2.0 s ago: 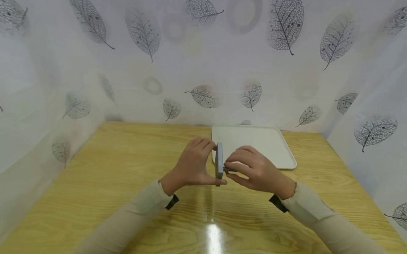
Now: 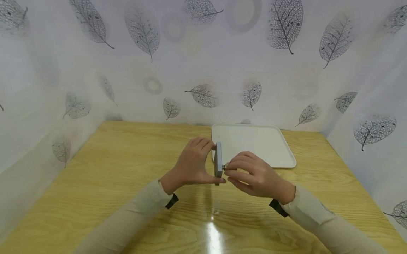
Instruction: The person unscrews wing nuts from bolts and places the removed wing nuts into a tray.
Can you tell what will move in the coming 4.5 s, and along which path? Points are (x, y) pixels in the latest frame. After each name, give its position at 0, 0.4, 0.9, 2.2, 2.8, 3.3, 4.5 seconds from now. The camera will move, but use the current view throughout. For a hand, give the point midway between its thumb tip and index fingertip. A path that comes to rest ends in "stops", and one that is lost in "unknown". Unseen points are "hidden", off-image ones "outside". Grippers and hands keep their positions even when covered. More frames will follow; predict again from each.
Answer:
right hand: (226, 177) (226, 170) (229, 172) (228, 168) (228, 175) (227, 170) (229, 169)

